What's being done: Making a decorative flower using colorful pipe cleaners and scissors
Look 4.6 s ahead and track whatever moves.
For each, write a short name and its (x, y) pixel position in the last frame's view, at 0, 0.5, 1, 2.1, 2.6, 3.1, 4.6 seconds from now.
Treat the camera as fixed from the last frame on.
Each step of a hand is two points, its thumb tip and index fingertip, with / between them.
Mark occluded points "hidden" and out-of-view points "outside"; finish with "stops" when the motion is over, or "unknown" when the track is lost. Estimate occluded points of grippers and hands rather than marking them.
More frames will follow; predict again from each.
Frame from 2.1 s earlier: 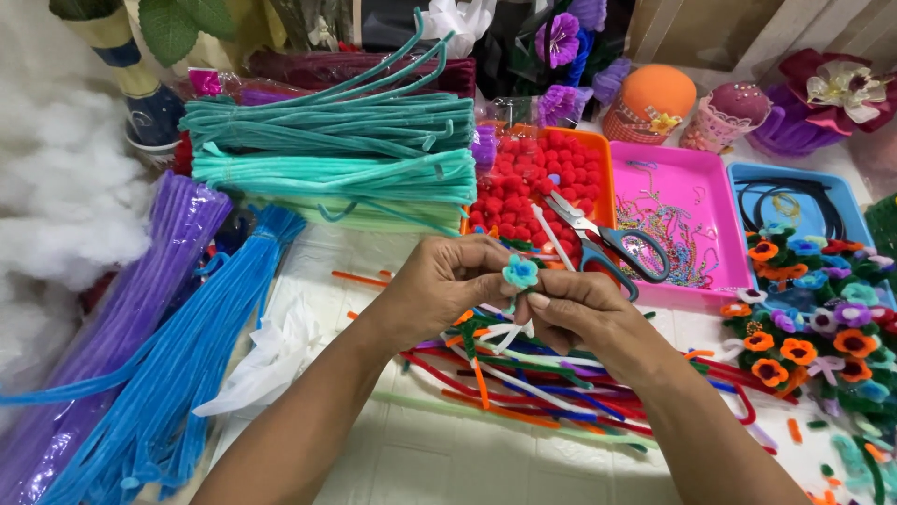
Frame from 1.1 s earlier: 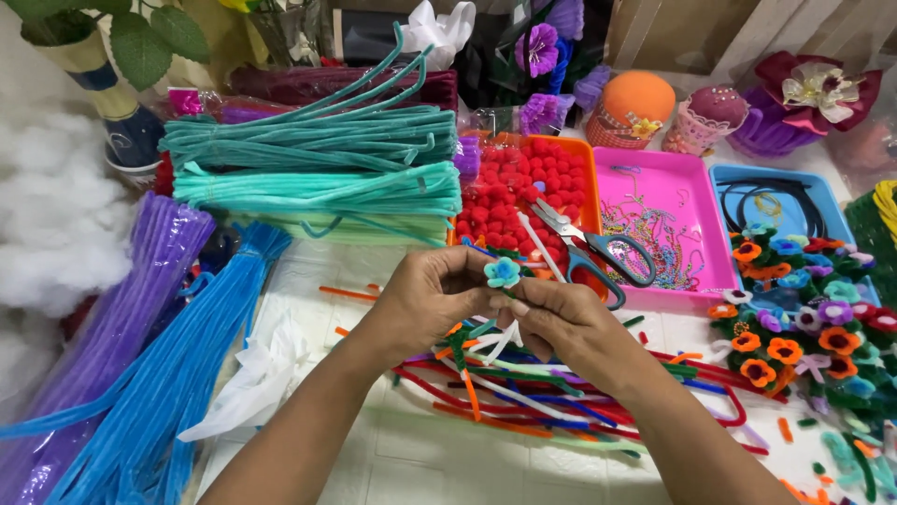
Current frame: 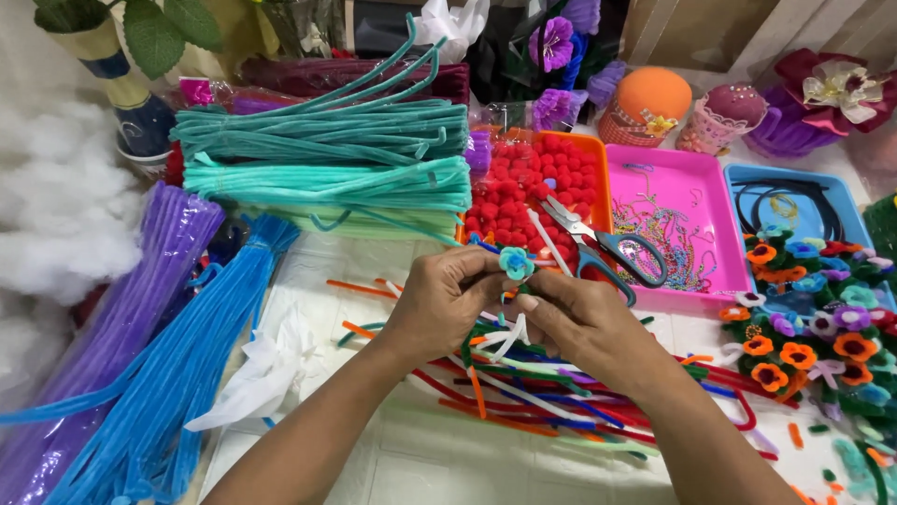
turquoise pipe cleaner flower with green stem: (516, 265) (539, 291) (537, 288) (517, 264) (495, 246) (504, 268) (506, 268)
left hand: (516, 278)/(523, 275) (530, 295)/(542, 295) (528, 289)/(540, 289) (521, 277)/(524, 279) (503, 262)/(513, 264) (510, 283)/(510, 288) (527, 305)/(520, 281)
right hand: (526, 299)/(517, 316) (555, 285)/(544, 305) (557, 281)/(548, 315) (558, 260)/(545, 288) (540, 291)/(534, 312) (533, 321)/(555, 340) (534, 307)/(523, 336)

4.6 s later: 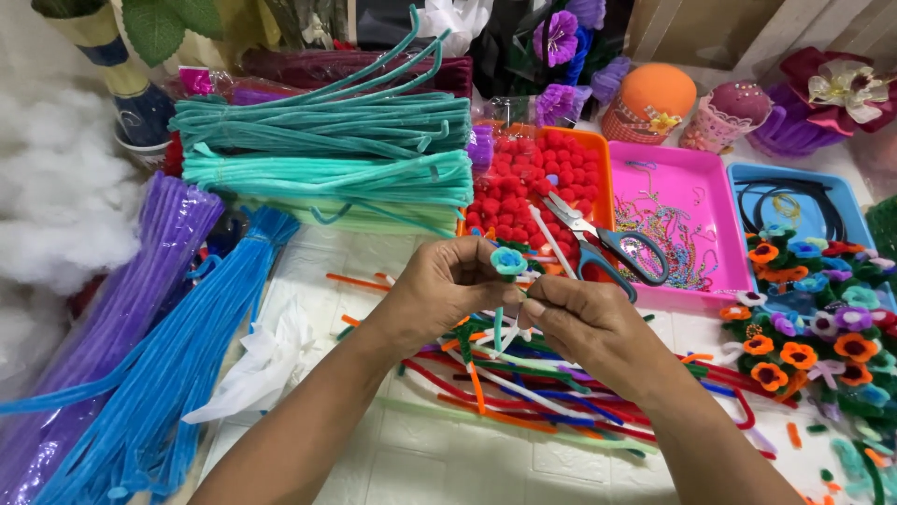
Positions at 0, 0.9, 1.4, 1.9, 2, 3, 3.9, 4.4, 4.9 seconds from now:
turquoise pipe cleaner flower with green stem: (507, 264) (503, 237) (500, 243) (504, 261) (502, 289) (496, 245) (549, 219) (558, 235) (565, 249)
left hand: (528, 301)/(521, 277) (503, 254)/(517, 259) (507, 257)/(504, 261) (512, 282)/(510, 278) (520, 314)/(518, 309) (507, 267)/(503, 267) (543, 249)/(537, 234) (549, 262)/(545, 238) (562, 286)/(572, 256)
right hand: (534, 304)/(523, 333) (553, 286)/(537, 311) (549, 284)/(538, 308) (569, 302)/(569, 336) (567, 297)/(557, 315) (564, 266)/(548, 264) (566, 274)/(556, 258) (592, 258)/(578, 270) (587, 267)/(590, 280)

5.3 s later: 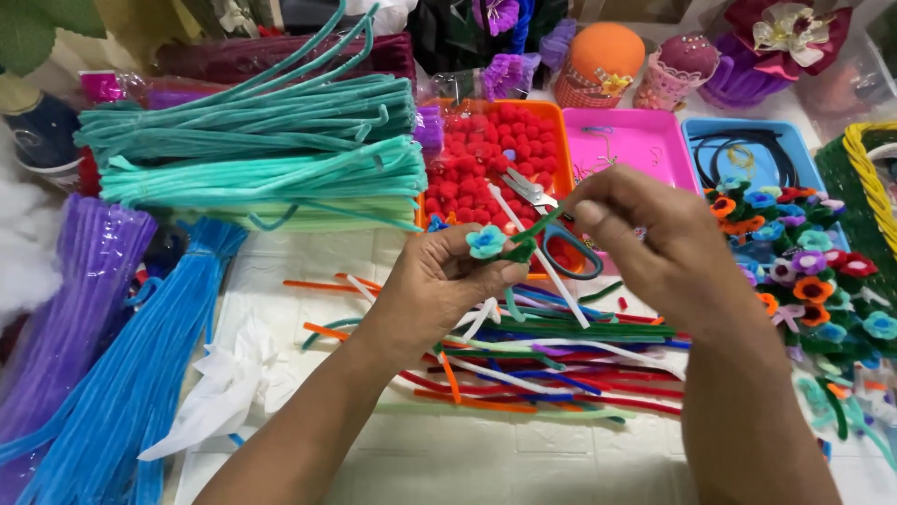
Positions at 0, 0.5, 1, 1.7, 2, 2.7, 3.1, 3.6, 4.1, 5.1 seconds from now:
turquoise pipe cleaner flower with green stem: (488, 244) (492, 249) (504, 275) (549, 346) (551, 345) (560, 352) (569, 350) (570, 350) (570, 345) (574, 354)
scissors with blue-grey handles: (552, 222) (555, 215) (653, 233) (621, 405) (618, 400) (622, 405) (626, 403) stops
left hand: (522, 274)/(519, 261) (514, 275)/(517, 255) (529, 293)/(536, 286) (566, 350)/(580, 351) (567, 351)/(577, 353) (563, 350)/(578, 361) (584, 353)/(586, 363) (576, 353)/(567, 368) (582, 351)/(567, 367) (586, 363)/(563, 372)
right hand: (583, 212)/(567, 216) (572, 249)/(593, 234) (693, 276)/(668, 263) (634, 455)/(598, 417) (636, 450)/(597, 426) (630, 449)/(630, 444) (635, 448)/(633, 448) (652, 450)/(587, 412) (640, 442)/(594, 434) (629, 436)/(620, 453)

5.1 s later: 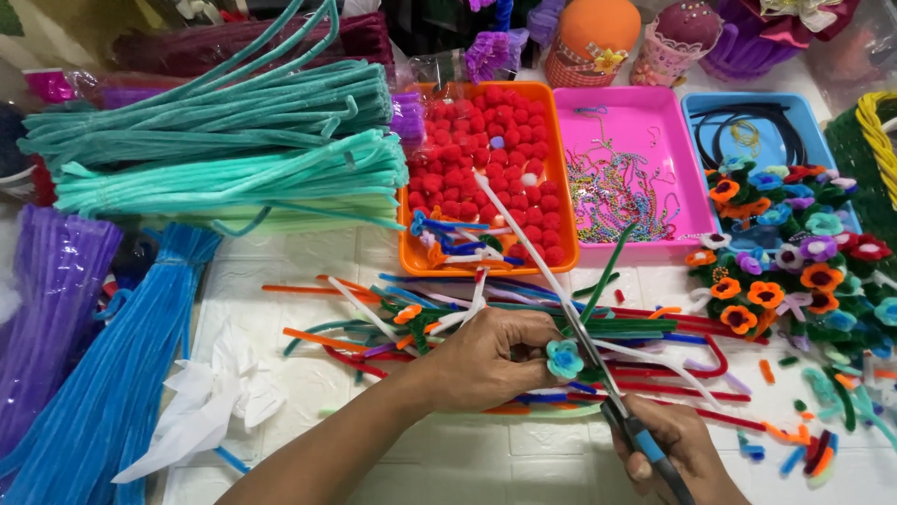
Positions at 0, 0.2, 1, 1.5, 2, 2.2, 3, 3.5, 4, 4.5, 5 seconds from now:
turquoise pipe cleaner flower with green stem: (563, 359) (551, 339) (502, 291) (489, 288) (448, 246) (438, 239) (459, 215) (469, 221) (469, 221) (458, 207) (446, 189)
scissors with blue-grey handles: (617, 401) (692, 370) (551, 200) (530, 213) stops
left hand: (575, 370)/(552, 379) (563, 363)/(562, 365) (515, 320)/(523, 318) (509, 327)/(516, 324) (482, 281)/(487, 283) (473, 268)/(478, 268) (456, 251)/(455, 265) (450, 255)/(455, 213) (472, 258)/(476, 229) (450, 234)/(462, 218) (432, 222)/(434, 205)
right hand: (623, 441)/(616, 455) (687, 407)/(647, 385) (565, 239)/(593, 193) (524, 320)/(543, 313) (505, 266)/(475, 249) (479, 259)/(473, 248) (483, 247)/(498, 259) (490, 236)/(508, 257) (485, 233)/(512, 260) (485, 228)/(491, 248) (489, 233)/(501, 246)

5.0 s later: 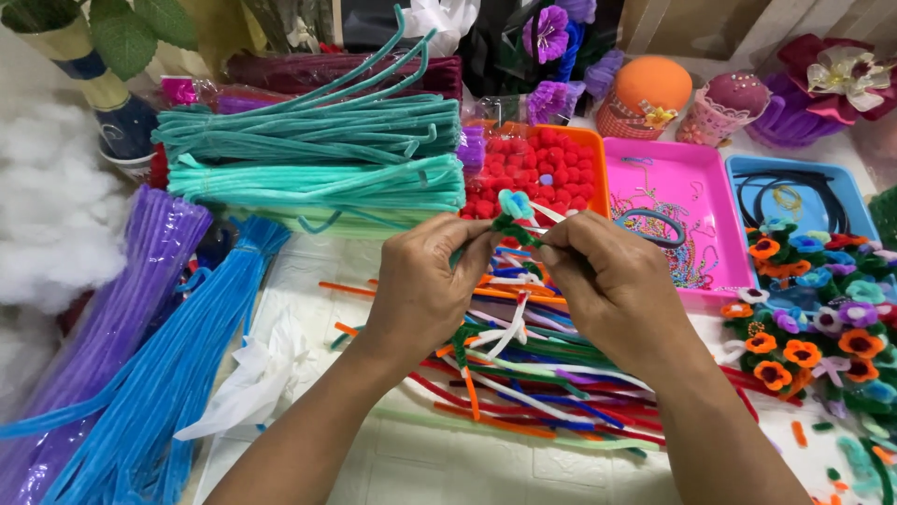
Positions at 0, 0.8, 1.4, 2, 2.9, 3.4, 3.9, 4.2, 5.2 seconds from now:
turquoise pipe cleaner flower with green stem: (513, 210) (611, 346) (526, 215) (609, 344) (524, 248) (520, 243) (503, 233) (501, 234) (491, 233)
left hand: (497, 238)/(499, 223) (558, 326)/(551, 344) (493, 235)/(497, 223) (557, 314)/(557, 327) (520, 262)/(532, 254) (529, 270)/(524, 260) (521, 265)/(536, 241) (516, 258)/(517, 246) (502, 255)/(511, 241)
right hand: (546, 253)/(556, 266) (568, 274)/(577, 292) (536, 268)/(543, 272) (574, 290)/(599, 313) (556, 287)/(534, 284) (551, 294)/(525, 304) (530, 283)/(518, 313) (527, 284)/(524, 316) (530, 272)/(521, 301)

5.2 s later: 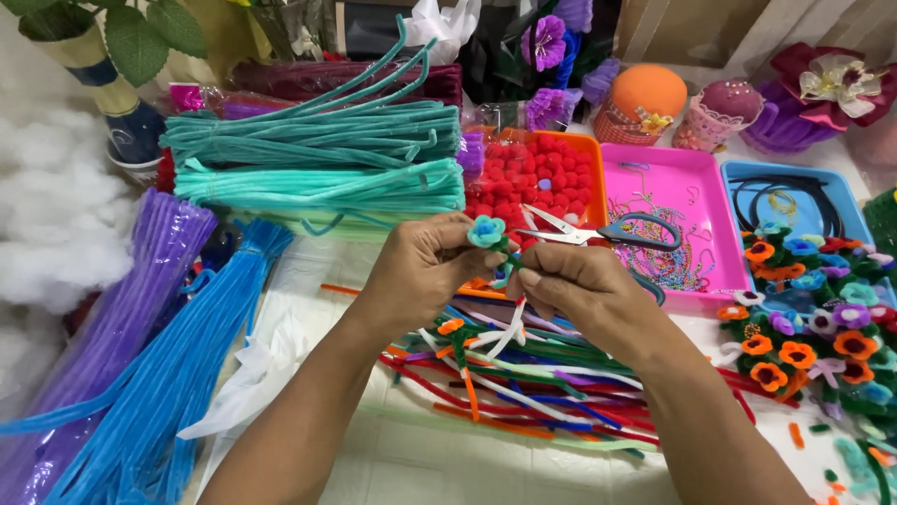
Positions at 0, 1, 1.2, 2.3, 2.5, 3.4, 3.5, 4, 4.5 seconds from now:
turquoise pipe cleaner flower with green stem: (488, 234) (489, 238) (490, 239) (489, 230) (498, 237) (505, 235) (507, 229) (503, 227) (511, 224)
left hand: (499, 255)/(507, 241) (509, 272)/(505, 261) (505, 268)/(500, 260) (500, 254)/(513, 247) (502, 261)/(503, 253) (499, 257)/(503, 245) (507, 259)/(505, 246) (503, 248)/(512, 244) (514, 251)/(516, 248)
right hand: (526, 272)/(518, 301) (506, 284)/(498, 312) (509, 278)/(499, 303) (514, 273)/(503, 297) (510, 277)/(500, 304) (513, 271)/(498, 294) (508, 275)/(493, 298) (521, 264)/(510, 288) (517, 263)/(507, 286)

